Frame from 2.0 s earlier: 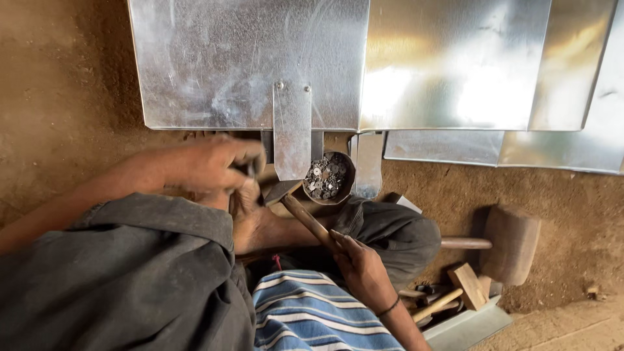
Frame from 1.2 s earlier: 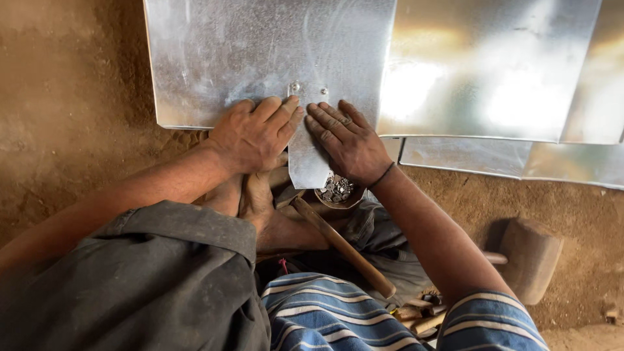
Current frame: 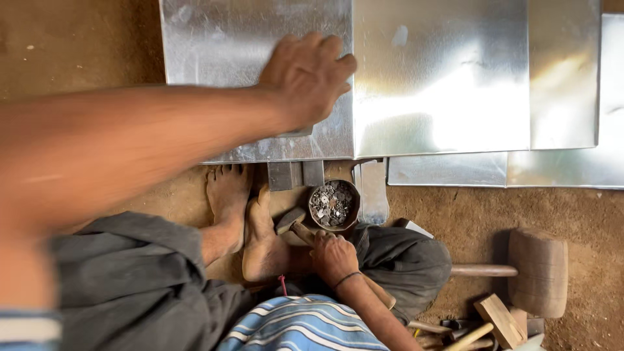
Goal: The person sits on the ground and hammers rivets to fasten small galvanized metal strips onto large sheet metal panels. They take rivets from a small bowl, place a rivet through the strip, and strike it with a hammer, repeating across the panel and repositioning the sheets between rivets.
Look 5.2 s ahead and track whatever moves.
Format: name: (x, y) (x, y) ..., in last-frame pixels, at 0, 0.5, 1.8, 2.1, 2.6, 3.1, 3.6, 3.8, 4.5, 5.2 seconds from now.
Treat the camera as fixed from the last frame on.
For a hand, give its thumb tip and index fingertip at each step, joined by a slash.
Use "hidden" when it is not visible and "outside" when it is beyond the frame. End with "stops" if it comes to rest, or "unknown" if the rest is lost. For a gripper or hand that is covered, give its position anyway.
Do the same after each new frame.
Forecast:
steel hammer with wooden handle: (310, 237) (308, 177) (313, 155) (316, 151) (317, 227) (320, 248) (317, 238) stops
large creased sheet metal panel: (405, 73) (405, 73) (405, 73) (405, 73) (405, 73) (405, 73) (378, 35) (306, 33) (117, 43) (139, 64)
small galvanized metal strip: (295, 130) (294, 113) (293, 114) (292, 115) (286, 104) (286, 104) (286, 104) (286, 104) hidden hidden
left hand: (346, 89)/(337, 66) (333, 62)/(326, 45) (323, 58)/(320, 49) (327, 59)/(323, 51) (328, 49)/(307, 41) (193, 80)/(184, 70) (162, 64)/(165, 79) (60, 58)/(52, 77) (217, 164)/(233, 113) (192, 139)/(229, 116)
right hand: (308, 250)/(321, 242) (306, 190)/(305, 196) (314, 161)/(313, 173) (313, 159)/(311, 168) (314, 247)/(326, 250) (322, 238)/(324, 231) (430, 139)/(421, 142) (378, 140)/(371, 144) (395, 79)/(410, 92) (357, 114)/(362, 135)

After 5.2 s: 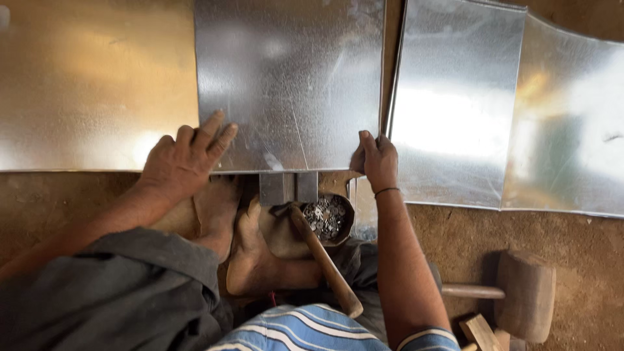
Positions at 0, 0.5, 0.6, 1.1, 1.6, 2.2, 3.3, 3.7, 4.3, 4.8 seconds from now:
large creased sheet metal panel: (146, 78) (170, 94) (165, 84) (146, 125) stops
small galvanized metal strip: (364, 208) (363, 198) (365, 197) (322, 188) (262, 185) (302, 172) (291, 174) (288, 173) stops
left hand: (196, 148)/(236, 126) (237, 187)/(238, 128) (250, 192)/(250, 132) (311, 158)/(314, 172) (251, 131)/(259, 142) (268, 192)/(265, 169) (238, 179)/(270, 165) (236, 179)/(266, 165) (233, 182)/(262, 166) (232, 182)/(262, 169)
right hand: (366, 128)/(370, 148) (357, 213)/(383, 207) (366, 210)/(389, 207) (330, 204)/(341, 200) (267, 227)/(263, 213) (299, 206)/(300, 188) (299, 205)/(304, 192) stops

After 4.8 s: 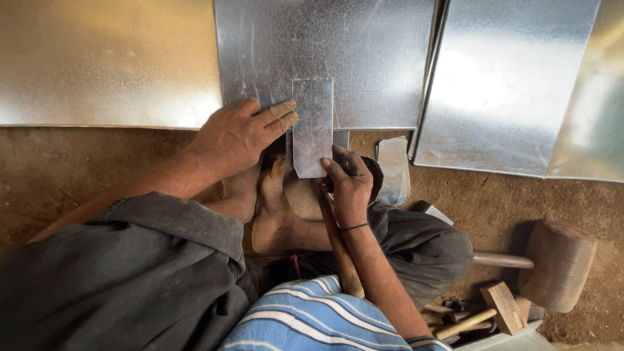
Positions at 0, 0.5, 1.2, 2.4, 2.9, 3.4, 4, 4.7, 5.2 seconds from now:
small galvanized metal strip: (312, 128) (312, 128) (311, 129) (301, 126) stops
left hand: (258, 131)/(292, 117) (255, 132)/(290, 117) (255, 133)/(290, 116) (270, 118)/(286, 106) (273, 114)/(291, 100) (278, 113)/(290, 101) stops
right hand: (326, 161)/(332, 148) (324, 161)/(331, 148) (323, 161)/(330, 148) (348, 172)/(351, 173) (327, 184)/(353, 176) (370, 176)/(370, 176) (376, 181)/(374, 179) (376, 184)/(373, 182) (352, 181)/(355, 181)

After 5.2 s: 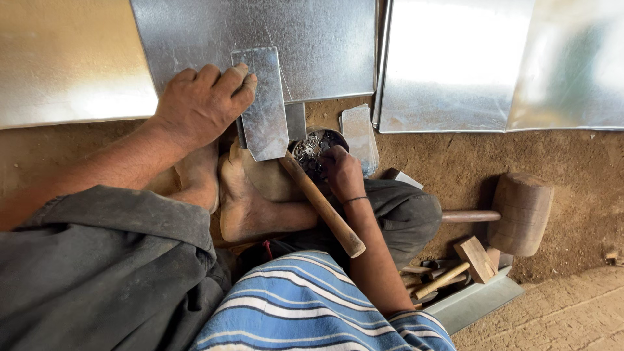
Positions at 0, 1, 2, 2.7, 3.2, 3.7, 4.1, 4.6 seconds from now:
steel hammer with wooden handle: (317, 199) (317, 199) (317, 199) (291, 232) (310, 177) (291, 117) (288, 124) (293, 135)
large creased sheet metal panel: (112, 53) (325, 54) (107, 62) (93, 56) stops
small galvanized metal strip: (261, 104) (236, 99) (271, 113) (272, 114) (273, 113) (275, 114) (270, 116) (270, 116)
left hand: (234, 94)/(246, 80) (196, 51)/(221, 36) (247, 101)/(256, 87) (246, 105)/(260, 89) (246, 106)/(264, 88) (252, 111)/(264, 93) (233, 112)/(255, 85) (262, 44)/(260, 42)
right hand: (323, 155)/(325, 154) (293, 70)/(294, 63) (319, 104)/(312, 107) (314, 262)/(310, 240) (333, 194)/(337, 159) (318, 139)/(329, 101) (311, 147)/(317, 109) (313, 144)/(322, 105)

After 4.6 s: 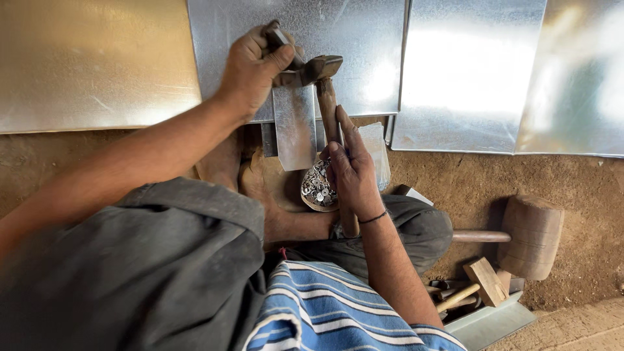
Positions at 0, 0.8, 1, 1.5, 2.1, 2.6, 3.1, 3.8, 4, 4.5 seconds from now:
steel hammer with wooden handle: (331, 122) (340, 146) (337, 167) (411, 144) (454, 150) (347, 141) outside (620, 305) (342, 139) (336, 130)
small galvanized metal strip: (294, 121) (294, 121) (294, 121) (294, 121) (294, 121) (294, 121) (289, 108) (291, 110) stops
short steel punch: (281, 43) (304, 63) (302, 60) (297, 51) (302, 48) (291, 32) (271, 98) stops
left hand: (291, 53)/(289, 51) (310, 71)/(307, 57) (308, 70)/(304, 58) (317, 69)/(311, 52) (322, 67)/(316, 49) (313, 44)/(307, 36) (287, 111)/(285, 81) (285, 111)/(282, 85) (283, 106)/(282, 80) (280, 108)/(286, 88)
right hand: (333, 147)/(343, 112) (353, 168)/(352, 178) (345, 179)/(343, 192) (399, 182)/(377, 183) (407, 169)/(378, 177) (346, 161)/(345, 177) outside (514, 209)/(472, 176) (339, 141)/(335, 161) (335, 129)/(329, 158)

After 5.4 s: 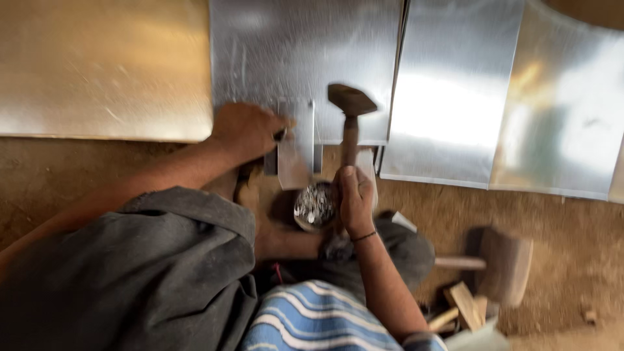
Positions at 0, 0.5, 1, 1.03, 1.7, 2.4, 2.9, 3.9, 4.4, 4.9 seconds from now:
steel hammer with wooden handle: (349, 151) (337, 149) (357, 195) (358, 196) (369, 215) (369, 215) (369, 215) (369, 215) (348, 196) (374, 215)
large creased sheet metal panel: (161, 66) (161, 66) (161, 66) (161, 66) (161, 66) (161, 66) (161, 66) (122, 69) (159, 94) (162, 82)
small galvanized metal strip: (295, 144) (294, 149) (295, 150) (295, 150) (293, 150) (298, 146) (289, 149) (295, 119) (292, 151) (294, 153)
left hand: (282, 138)/(291, 124) (289, 144)/(286, 129) (291, 143)/(286, 129) (291, 144)/(286, 130) (285, 141)/(286, 123) (249, 133)/(279, 118) (248, 140)/(275, 131) (239, 92)/(277, 80) (266, 145)/(282, 134) (264, 146)/(280, 136)
right hand: (345, 166)/(335, 181) (337, 170)/(336, 188) (366, 216)/(369, 206) (366, 210)/(368, 202) (317, 201)/(320, 200) (316, 202)/(321, 197) (306, 183)/(303, 188) (268, 99)/(272, 92) (343, 205)/(352, 187) (374, 225)/(372, 211)

